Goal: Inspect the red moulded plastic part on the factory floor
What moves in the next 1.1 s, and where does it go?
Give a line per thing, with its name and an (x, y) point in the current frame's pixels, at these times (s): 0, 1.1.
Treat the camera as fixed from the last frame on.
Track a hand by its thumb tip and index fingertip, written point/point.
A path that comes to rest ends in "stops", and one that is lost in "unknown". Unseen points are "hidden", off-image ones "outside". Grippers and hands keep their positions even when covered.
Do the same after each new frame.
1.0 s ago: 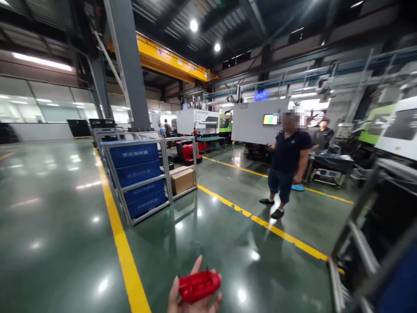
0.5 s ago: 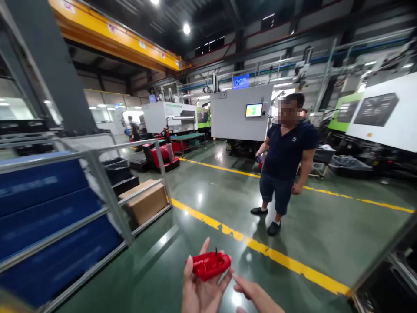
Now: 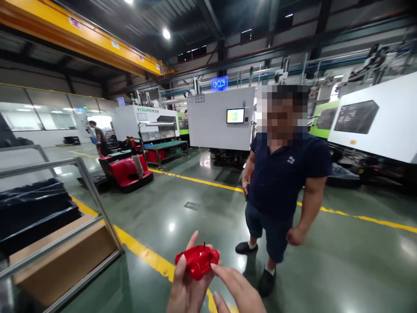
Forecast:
red moulded plastic part: (198, 260) (226, 177)
left hand: (182, 253)/(195, 237) (221, 171)/(223, 173)
right hand: (220, 297)/(212, 270) (235, 188)/(232, 182)

